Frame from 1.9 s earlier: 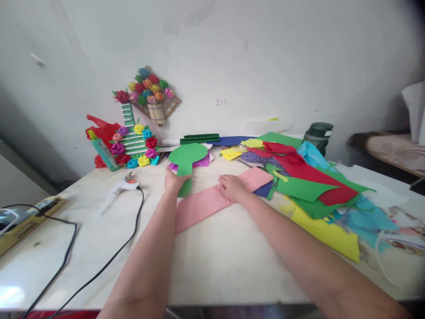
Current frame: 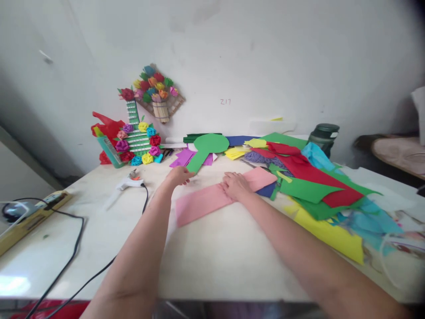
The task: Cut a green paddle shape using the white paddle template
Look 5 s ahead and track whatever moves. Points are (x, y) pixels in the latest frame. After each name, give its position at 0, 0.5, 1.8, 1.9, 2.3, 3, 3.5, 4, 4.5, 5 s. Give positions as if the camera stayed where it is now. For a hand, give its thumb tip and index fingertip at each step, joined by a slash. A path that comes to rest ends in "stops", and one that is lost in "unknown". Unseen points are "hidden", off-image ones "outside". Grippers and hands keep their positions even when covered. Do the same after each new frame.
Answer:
folded pink paper strip: (223, 195) (224, 196) (230, 189) stops
left hand: (196, 175)/(190, 178) (195, 198)/(185, 197) (186, 183)/(186, 176) (186, 183)/(186, 176) (184, 186)/(187, 177) unknown
right hand: (224, 183)/(224, 181) (224, 183)/(226, 181) (209, 192)/(206, 180) (206, 197)/(203, 184) (207, 199)/(206, 187) (216, 185)/(216, 186) (218, 185)/(217, 186) stops

